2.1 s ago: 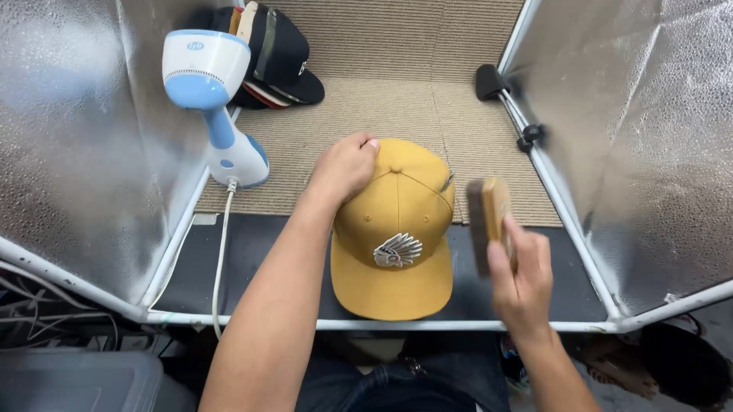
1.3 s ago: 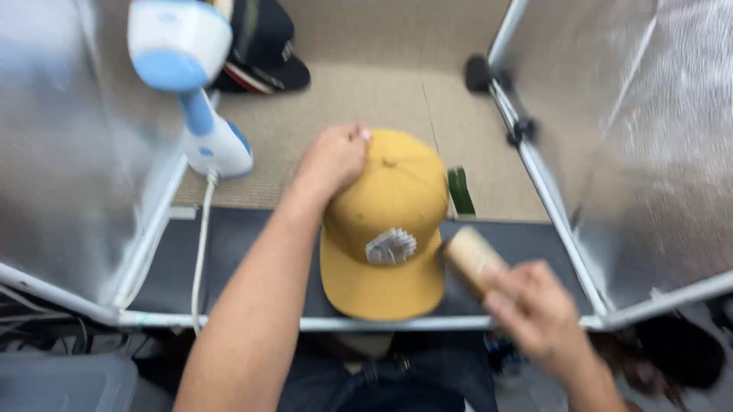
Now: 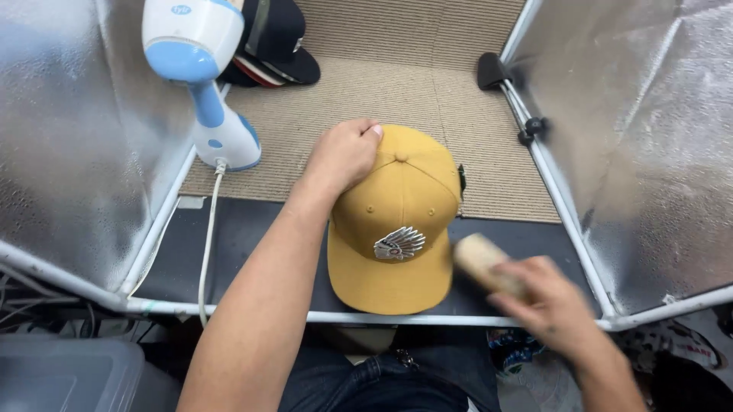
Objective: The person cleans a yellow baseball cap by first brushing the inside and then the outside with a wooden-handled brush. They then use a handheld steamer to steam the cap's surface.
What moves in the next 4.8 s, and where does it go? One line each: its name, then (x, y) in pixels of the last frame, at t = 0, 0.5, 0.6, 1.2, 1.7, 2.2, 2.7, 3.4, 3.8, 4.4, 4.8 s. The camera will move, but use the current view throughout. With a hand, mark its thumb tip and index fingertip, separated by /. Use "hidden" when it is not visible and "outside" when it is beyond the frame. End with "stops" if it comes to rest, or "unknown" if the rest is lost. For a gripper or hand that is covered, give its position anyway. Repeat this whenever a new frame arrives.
wooden-handled brush: (490, 268) (462, 208) (419, 242) (475, 233) (482, 166) (462, 182) (378, 130) (388, 127) (437, 117) (468, 214) (473, 188)
left hand: (376, 128)/(378, 123) (374, 131)/(383, 124) (377, 130)/(383, 124) (377, 131)/(382, 128) (374, 124)/(373, 119) (406, 221)/(389, 181) stops
right hand: (497, 302)/(495, 271) (472, 237)/(493, 197) (434, 277)/(446, 231) (481, 253)/(492, 221) (497, 183)/(500, 147) (466, 162)/(463, 185) (392, 156)/(385, 127) (400, 134)/(391, 117) (455, 108)/(440, 103) (477, 197)/(466, 216) (476, 168)/(465, 184)

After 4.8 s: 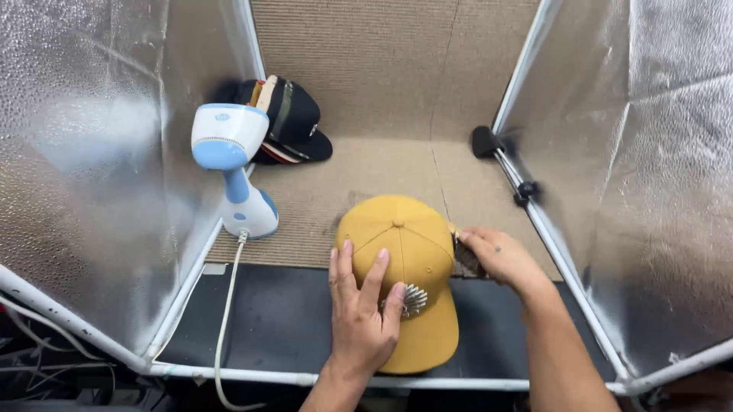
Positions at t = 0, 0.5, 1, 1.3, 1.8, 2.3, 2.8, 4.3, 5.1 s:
yellow baseball cap: (399, 282) (397, 284) (392, 283) (396, 280) (396, 280) (396, 276) (387, 223) (397, 176) (393, 181)
wooden-handled brush: (466, 252) (385, 192) (333, 220) (311, 194) (500, 223) (496, 247) stops
blue and white handheld steamer: (235, 176) (235, 176) (235, 176) (235, 176) (235, 176) (235, 176) (235, 176) (325, 99) (389, 106)
left hand: (400, 289)/(386, 254) (389, 214)/(363, 170) (346, 210)/(334, 221) (307, 194)/(297, 175) (353, 229)/(342, 203) (336, 260)/(331, 242) (339, 215)/(334, 210) (343, 138)/(334, 135) (440, 127)/(434, 126)
right hand: (466, 234)/(459, 249) (383, 291)/(386, 260) (390, 300)/(387, 285) (425, 255)/(431, 215) (490, 229)/(508, 197) (453, 228)/(425, 238) (439, 191)/(418, 204) (382, 232)/(384, 210) (378, 230)/(380, 216)

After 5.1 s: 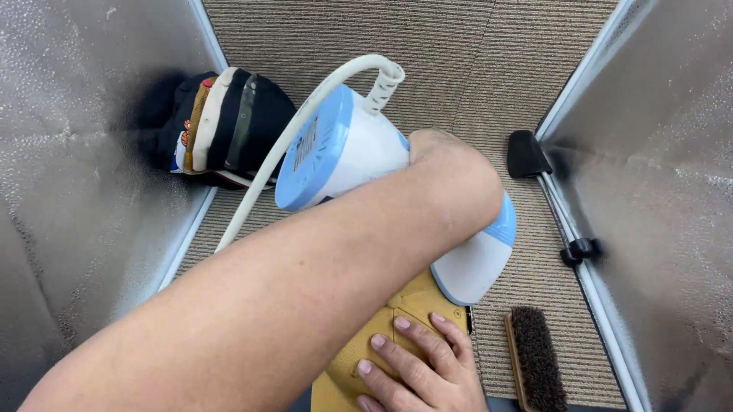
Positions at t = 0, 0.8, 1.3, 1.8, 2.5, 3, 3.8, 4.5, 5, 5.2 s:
yellow baseball cap: (384, 338) (380, 345) (378, 364) (371, 394) (370, 392) (370, 382) (353, 388) (343, 404) (346, 392) (353, 385)
blue and white handheld steamer: (389, 172) (217, 215) (264, 196) (257, 203) (380, 183) (333, 186) (293, 196) (177, 268) (202, 373) (188, 406)
left hand: (472, 203)/(461, 185) (288, 238)/(280, 219) (325, 231)/(322, 202) (305, 233)/(299, 206) (441, 242)/(442, 213) (363, 214)/(356, 196) (371, 235)/(371, 202) (270, 258)/(280, 249) (267, 316)/(253, 305) (271, 347)/(268, 341)
right hand: (358, 394)/(363, 371) (365, 397)/(367, 369) (365, 395)/(367, 366) (362, 395)/(365, 364) (364, 397)/(366, 365) (363, 398)/(366, 370) (366, 387)/(369, 357) (390, 348)/(398, 306) (385, 316)/(403, 251) (394, 305)/(402, 256)

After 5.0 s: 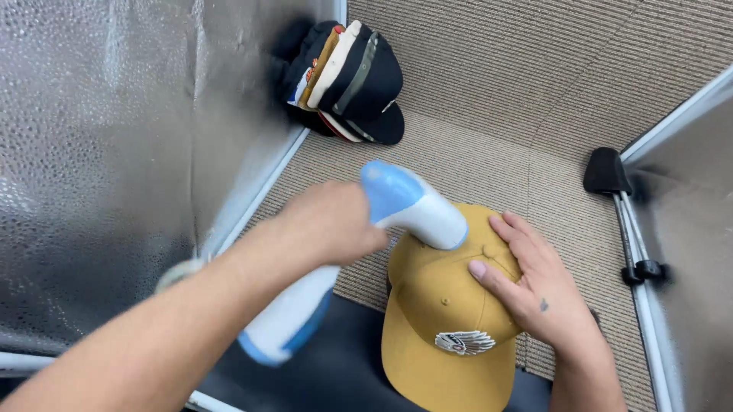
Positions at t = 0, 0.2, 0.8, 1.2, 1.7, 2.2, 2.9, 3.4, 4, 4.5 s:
yellow baseball cap: (454, 304) (455, 305) (458, 301) (456, 299) (456, 296) (456, 295) (459, 296) (463, 306) (464, 307) (469, 305)
blue and white handheld steamer: (338, 257) (320, 282) (305, 307) (320, 268) (323, 257) (334, 227) (349, 223) (329, 197) (352, 175) (368, 157)
left hand: (378, 235)/(358, 227) (372, 263)/(360, 262) (356, 291)/(339, 293) (367, 253)/(353, 252) (366, 248)/(359, 240) (365, 233)/(356, 235) (378, 227)/(371, 225) (372, 208)/(368, 192) (400, 182)/(401, 178) (413, 176)/(409, 166)
right hand: (474, 265)/(493, 218) (481, 259)/(489, 223) (482, 243)/(485, 208) (480, 242)/(483, 206) (483, 239)/(480, 206) (485, 243)/(476, 212) (493, 230)/(477, 213) (511, 227)/(504, 194) (520, 226)/(511, 194) (487, 313)/(498, 290)

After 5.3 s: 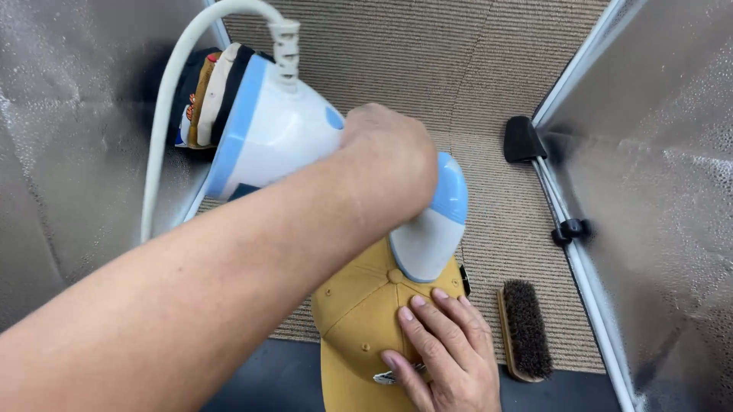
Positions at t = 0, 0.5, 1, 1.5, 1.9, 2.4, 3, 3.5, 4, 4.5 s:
blue and white handheld steamer: (344, 160) (357, 170) (388, 157) (281, 155) (365, 146) (195, 278) (213, 366) (234, 344) (255, 260) (295, 191)
left hand: (393, 207)/(399, 184) (415, 241)/(416, 215) (452, 213)/(438, 195) (345, 215)/(339, 175) (411, 195)/(408, 179) (244, 272)/(246, 247) (240, 336)/(235, 319) (273, 325)/(270, 314) (288, 251)/(279, 249) (343, 215)/(352, 188)
right hand: (385, 352)/(403, 312) (387, 347)/(407, 313) (391, 345)/(409, 312) (390, 346)/(407, 312) (394, 346)/(411, 312) (415, 333)/(416, 303) (380, 259)/(401, 209) (392, 243)/(386, 222) (402, 240)/(404, 199) (404, 237)/(414, 183)

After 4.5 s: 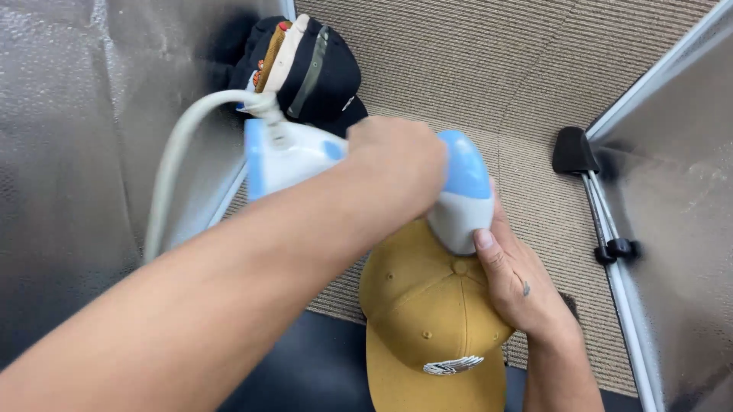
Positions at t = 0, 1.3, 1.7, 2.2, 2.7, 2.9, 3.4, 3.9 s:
yellow baseball cap: (435, 316) (446, 314) (464, 291) (465, 286) (458, 278) stops
blue and white handheld steamer: (364, 169) (339, 273) (346, 344) (299, 366) (342, 360) (357, 391) (349, 372) (342, 355)
left hand: (411, 199)/(420, 174) (353, 241)/(372, 252) (359, 341)/(392, 327) (319, 353)/(318, 353) (364, 334)/(358, 338) (375, 372)/(372, 366) (364, 344)/(361, 352) (355, 318)/(352, 332)
right hand: (480, 229)/(486, 177) (514, 381)/(537, 325) (521, 257)/(515, 227) (518, 228)/(519, 192) (466, 205)/(485, 181) (464, 208)/(481, 194) stops

